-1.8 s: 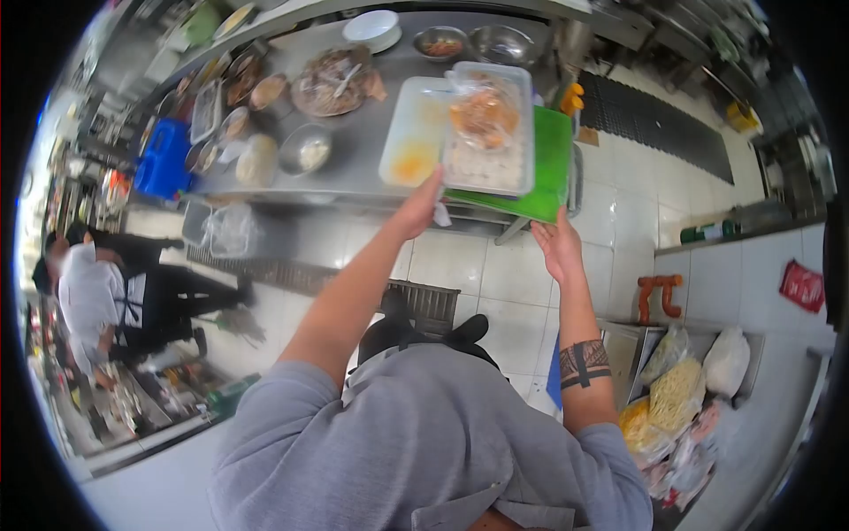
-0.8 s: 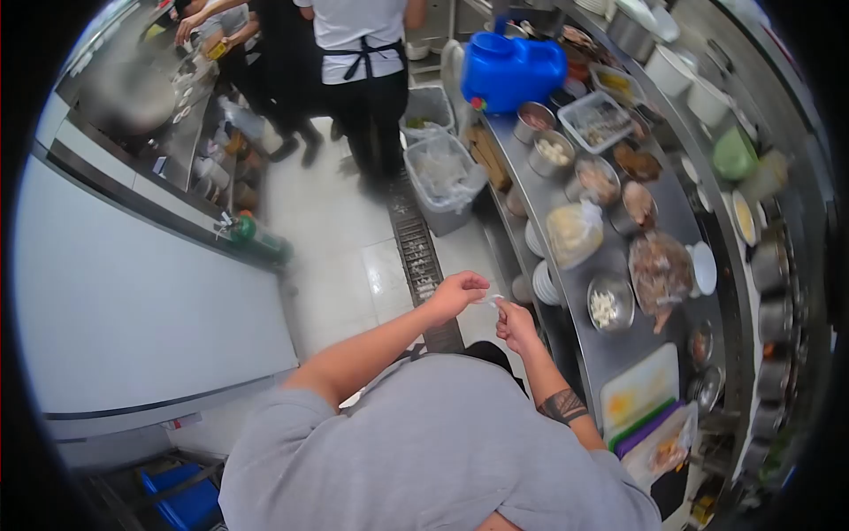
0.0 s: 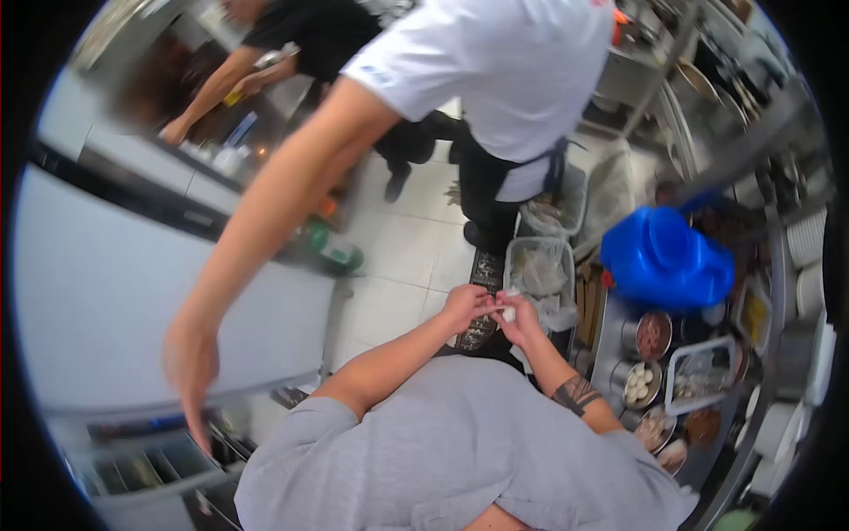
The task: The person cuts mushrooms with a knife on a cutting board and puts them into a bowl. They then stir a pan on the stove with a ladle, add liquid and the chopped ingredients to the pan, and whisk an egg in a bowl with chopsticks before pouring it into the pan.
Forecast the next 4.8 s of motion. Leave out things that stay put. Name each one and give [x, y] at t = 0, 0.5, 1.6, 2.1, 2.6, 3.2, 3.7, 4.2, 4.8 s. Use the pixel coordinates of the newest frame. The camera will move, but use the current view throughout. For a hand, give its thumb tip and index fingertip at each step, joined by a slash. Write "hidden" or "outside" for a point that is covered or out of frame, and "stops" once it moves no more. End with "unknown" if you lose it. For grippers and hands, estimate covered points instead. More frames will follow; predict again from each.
small plastic wrapper: [509, 308] [518, 268] [514, 244] hidden hidden hidden hidden hidden hidden
left hand: [484, 288]/[488, 291] [513, 223]/[518, 233] [540, 167]/[540, 168] [481, 151]/[476, 155] [508, 165]/[503, 166] [536, 129]/[533, 132] [564, 135]/[565, 137] [667, 184]/[669, 189] [680, 260]/[682, 262]
right hand: [504, 295]/[500, 289] [535, 256]/[524, 257] [529, 229]/[522, 231] [533, 256]/[532, 251] [563, 202]/[555, 207] [571, 161]/[586, 165] [644, 108]/[653, 111] stops

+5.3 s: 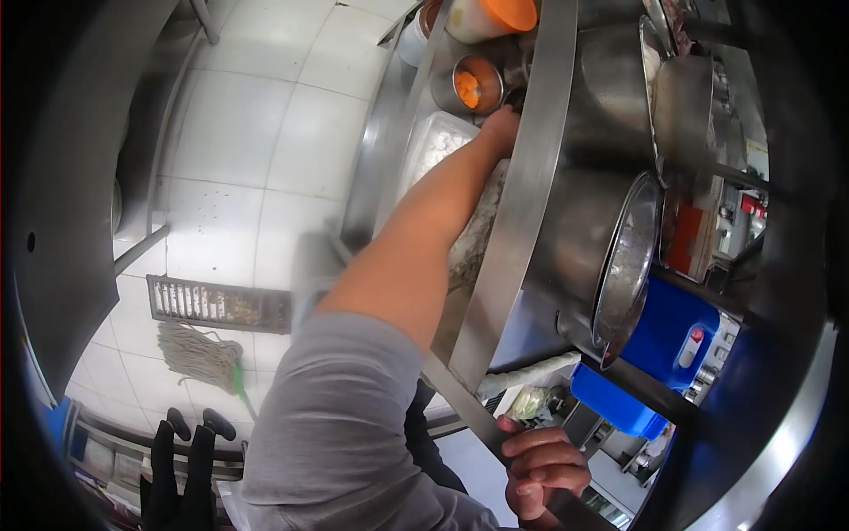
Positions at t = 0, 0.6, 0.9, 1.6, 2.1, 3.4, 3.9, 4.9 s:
orange-handled knife: hidden hidden hidden hidden hidden [688, 296] [704, 303] [667, 342]
dark mushrooms: hidden hidden hidden hidden [585, 426] hidden hidden [673, 321]
left hand: [519, 137]/[517, 131] [541, 118]/[541, 109] [464, 62]/[476, 83] [417, 435]/[420, 437] [592, 420]/[591, 417] [671, 323]/[680, 315] [670, 321]/[675, 315] [668, 329]/[670, 325]
right hand: [512, 487]/[535, 472] [511, 476]/[531, 464] [510, 472]/[528, 467] [544, 470]/[543, 453] [596, 441]/[593, 431] [692, 299]/[689, 297] [707, 300]/[704, 301] [666, 359]/[666, 357]

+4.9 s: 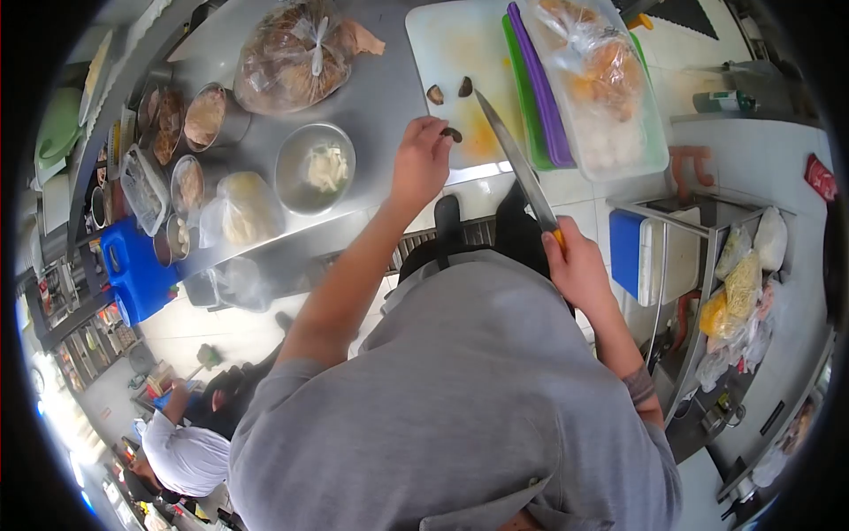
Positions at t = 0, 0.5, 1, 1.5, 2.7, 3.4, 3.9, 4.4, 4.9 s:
orange-handled knife: [523, 173] [523, 177] [498, 163] [481, 159] [467, 150] [483, 156] [479, 142] [478, 145] [475, 149]
dark mushrooms: [451, 106] [458, 106] [465, 110] [465, 117] [463, 123] [479, 113] [475, 127] stops
left hand: [444, 137]/[444, 125] [462, 78]/[455, 65] [454, 138]/[458, 129] [452, 134]/[457, 133] [442, 136]/[447, 133] [466, 68]/[464, 61] [452, 135]/[456, 128] stops
right hand: [551, 236]/[558, 229] [542, 231]/[548, 225] [522, 212]/[531, 206] [506, 206]/[510, 198] [494, 191]/[497, 180] [507, 201]/[513, 196] [506, 184]/[512, 176] [501, 188]/[504, 177] [496, 189]/[500, 177]

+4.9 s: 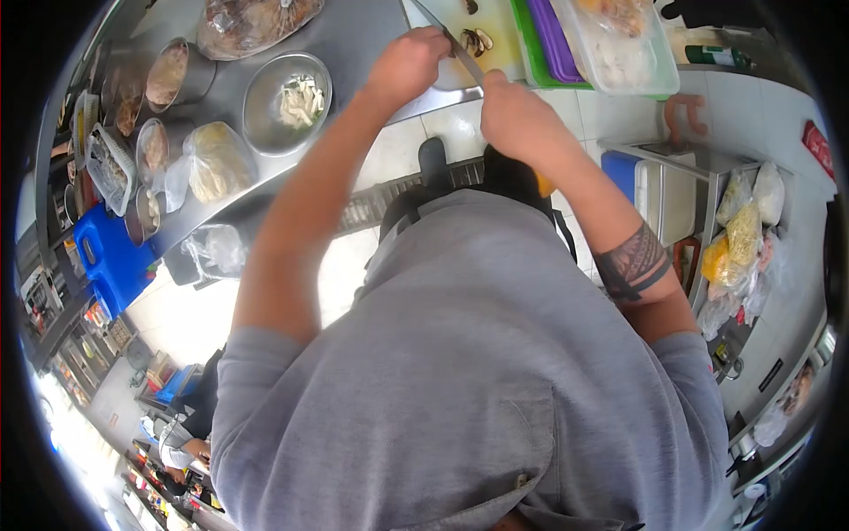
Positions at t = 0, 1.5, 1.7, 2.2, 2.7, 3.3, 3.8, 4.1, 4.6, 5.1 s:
orange-handled knife: [468, 64] [486, 56] [489, 58] [480, 63] [474, 66] [471, 62] [486, 63] [479, 64] [480, 67] [521, 67]
dark mushrooms: [471, 41] [480, 39] [480, 38] [479, 41] [479, 40] [494, 37] [494, 37] [494, 37] [494, 37] [478, 39]
left hand: [438, 49]/[443, 47] [457, 41]/[458, 32] [456, 39]/[459, 36] [452, 37]/[454, 36] [446, 44]/[448, 44] outside/[443, 0] outside/[456, 1] [439, 7]/[449, 3] [442, 9]/[451, 3] [458, 41]/[436, 27]
right hand: [495, 105]/[499, 93] [511, 96]/[517, 90] [520, 98]/[522, 90] [506, 97]/[508, 89] [499, 104]/[501, 94] [482, 91]/[487, 97] [497, 90]/[496, 97] [493, 88]/[491, 95] [493, 92]/[493, 99] [535, 103]/[547, 105]

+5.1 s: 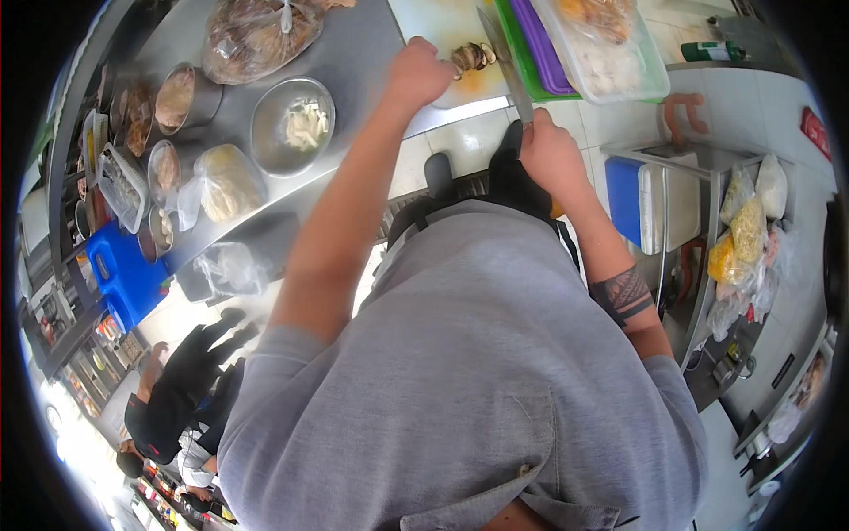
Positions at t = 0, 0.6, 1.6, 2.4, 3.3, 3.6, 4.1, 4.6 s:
orange-handled knife: [513, 82] [467, 105] [502, 67] [710, 84] [650, 18] [648, 4] stops
dark mushrooms: [471, 57] [439, 49] outside outside outside outside outside hidden
steel bowl of chopped vegetables: [292, 126] [292, 126] [314, 81] outside outside outside outside hidden
left hand: [451, 60]/[430, 47] [439, 46]/[429, 39] [303, 119]/[302, 116] [356, 7]/[359, 6] [563, 14]/outside [513, 40]/[500, 28] outside unknown
right hand: [529, 117]/[541, 118] [470, 132]/[469, 135] [519, 127]/[536, 137] [725, 107]/[722, 116] outside/[641, 5] outside [688, 9]/outside [736, 56]/[730, 49]

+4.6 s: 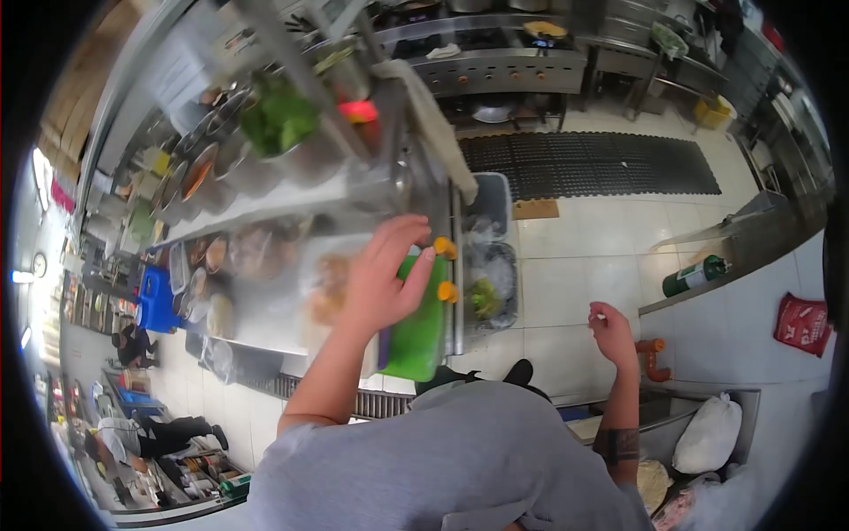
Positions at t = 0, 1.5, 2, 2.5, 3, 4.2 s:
stove knob: hidden [464, 75] [464, 75] [440, 86] [446, 94] hidden
left hand: [425, 251]/[424, 231] [526, 110]/[518, 111] [486, 95]/[479, 97] [444, 81]/[440, 88] [444, 86]/[443, 90] [413, 108]/[412, 114]
right hand: [595, 313]/[593, 305] [627, 175]/[624, 178] [553, 88]/[551, 90] [502, 69]/[504, 74] [469, 60]/[473, 63] [399, 5]/[398, 5]

